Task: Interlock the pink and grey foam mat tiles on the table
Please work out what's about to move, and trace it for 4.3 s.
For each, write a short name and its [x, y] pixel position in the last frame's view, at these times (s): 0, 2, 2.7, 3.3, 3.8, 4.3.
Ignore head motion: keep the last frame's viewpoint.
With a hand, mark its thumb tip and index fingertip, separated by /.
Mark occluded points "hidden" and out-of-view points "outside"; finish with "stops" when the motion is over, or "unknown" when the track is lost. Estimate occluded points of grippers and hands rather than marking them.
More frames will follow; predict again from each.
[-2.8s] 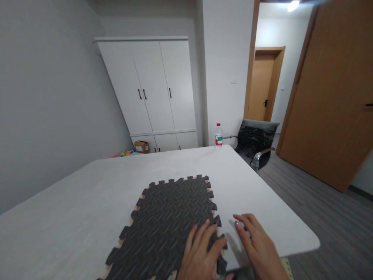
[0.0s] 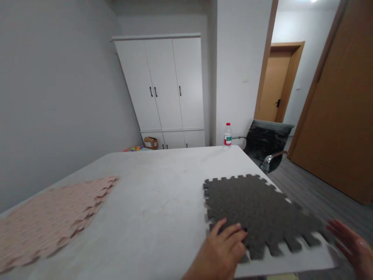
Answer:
pink foam mat tile: [55, 212] hidden [174, 213] [179, 214] [179, 216] [182, 217]
right hand: [353, 243]/[334, 223] [298, 227]/[296, 213] stops

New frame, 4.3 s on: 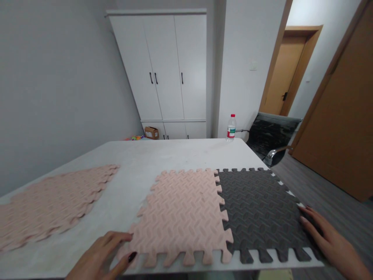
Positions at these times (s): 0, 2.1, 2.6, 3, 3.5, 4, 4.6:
pink foam mat tile: [58, 198] [58, 198] [150, 174] [198, 161] [240, 150] [234, 152] [233, 153]
left hand: [129, 255]/[130, 237] [70, 226]/[70, 229] unknown
right hand: [305, 222]/[303, 209] [213, 181]/[216, 173] [214, 184]/[216, 173] unknown

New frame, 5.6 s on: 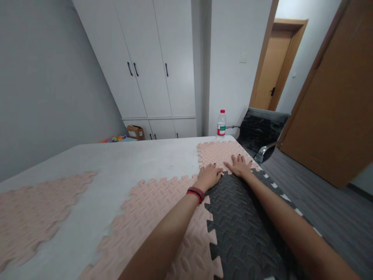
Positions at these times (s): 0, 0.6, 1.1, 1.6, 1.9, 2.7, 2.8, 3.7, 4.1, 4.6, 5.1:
pink foam mat tile: [36, 208] [36, 208] [81, 173] [114, 147] [178, 150] [175, 160] [175, 160] [170, 159] stops
left hand: [223, 177]/[222, 169] [129, 199]/[130, 195] unknown

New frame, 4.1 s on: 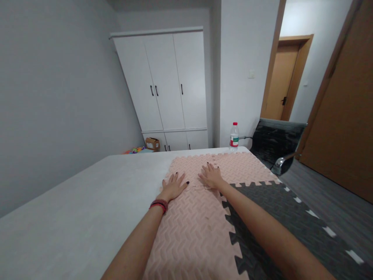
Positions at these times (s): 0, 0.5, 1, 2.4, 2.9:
right hand: [200, 175]/[204, 167] [197, 180]/[201, 171] [206, 167]/[211, 161] [198, 174]/[199, 166] [195, 182]/[199, 173]

